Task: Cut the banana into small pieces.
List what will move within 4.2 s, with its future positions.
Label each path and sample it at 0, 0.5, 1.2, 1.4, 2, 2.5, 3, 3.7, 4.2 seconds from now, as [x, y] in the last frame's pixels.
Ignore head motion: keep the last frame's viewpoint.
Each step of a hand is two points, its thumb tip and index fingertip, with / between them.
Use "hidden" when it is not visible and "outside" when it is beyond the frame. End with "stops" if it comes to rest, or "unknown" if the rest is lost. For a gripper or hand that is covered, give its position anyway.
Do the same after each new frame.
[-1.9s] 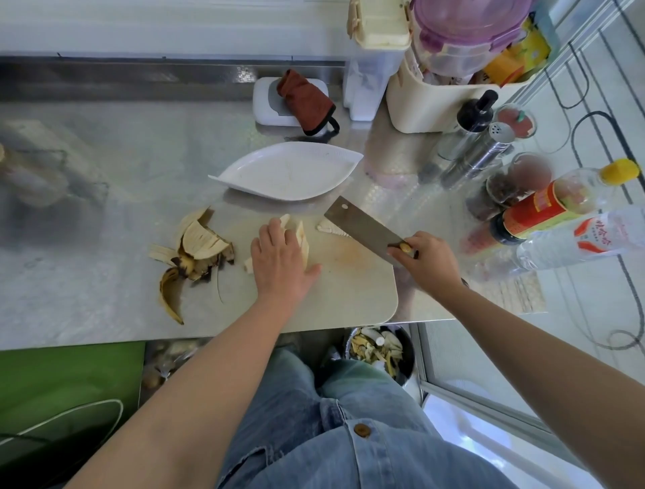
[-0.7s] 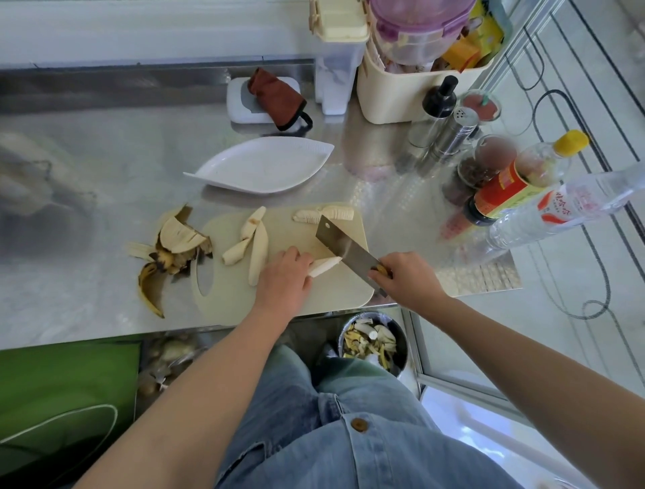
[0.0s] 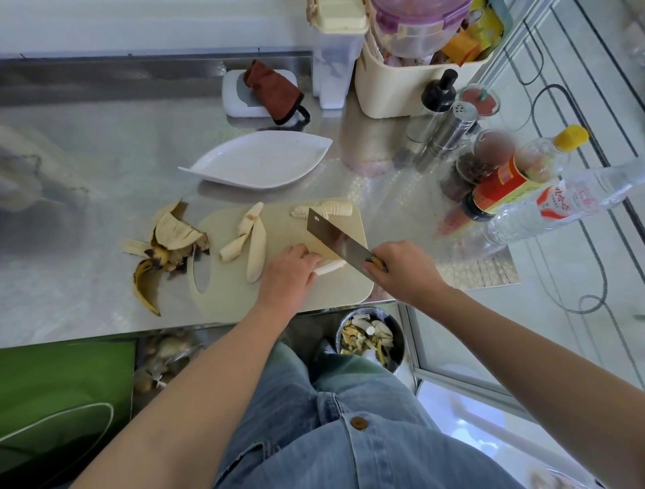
steel kitchen cleaver: [348, 247] [346, 248] [348, 254] [342, 257] [340, 259] [329, 256] stops
left hand: [313, 271]/[319, 256] [304, 281]/[311, 267] [307, 278]/[313, 268] [310, 280]/[314, 276] [310, 285]/[311, 282] stops
right hand: [367, 259]/[381, 271] [365, 255]/[373, 264] [366, 269]/[379, 283] [361, 266]/[373, 277] [359, 266]/[367, 275] [349, 268]/[355, 276] [350, 263]/[358, 269] stops

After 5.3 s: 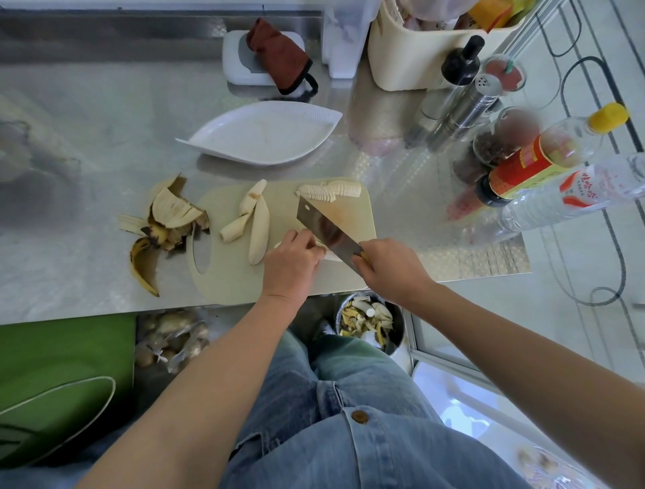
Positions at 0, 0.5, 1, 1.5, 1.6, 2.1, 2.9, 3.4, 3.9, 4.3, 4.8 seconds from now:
steel kitchen cleaver: [337, 240] [335, 237] [335, 239] [331, 239] [333, 235] [332, 238] [329, 237] [328, 232] stops
left hand: [312, 262]/[314, 264] [312, 260]/[313, 263] [310, 260]/[314, 263] [308, 259]/[309, 262] [304, 257]/[304, 260] [306, 254]/[303, 254] [306, 255]/[303, 258] stops
right hand: [355, 252]/[365, 263] [353, 252]/[364, 265] [352, 254]/[363, 265] [348, 255]/[360, 267] [350, 252]/[363, 267] [349, 253]/[359, 266] [348, 254]/[358, 266] [344, 253]/[358, 267] [344, 252]/[353, 266] stops

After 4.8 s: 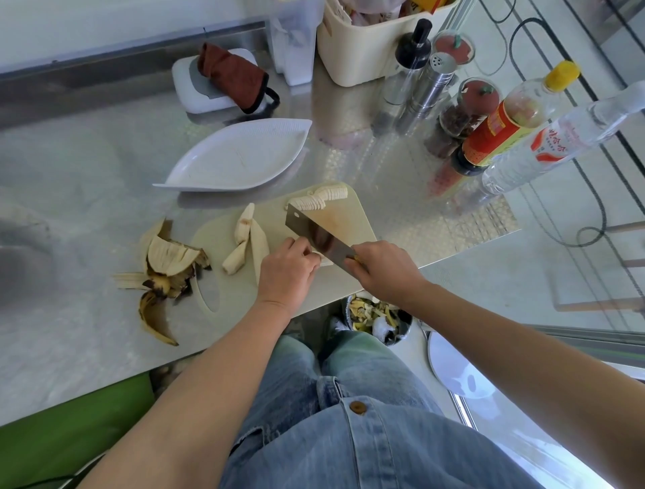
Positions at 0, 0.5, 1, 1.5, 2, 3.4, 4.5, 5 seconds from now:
left hand: [311, 268]/[311, 272] [311, 266]/[310, 271] [305, 268]/[304, 269] [306, 270]/[305, 270] [304, 271]/[305, 271] [304, 268]/[304, 269] [304, 268]/[305, 269] [298, 268]/[299, 265]

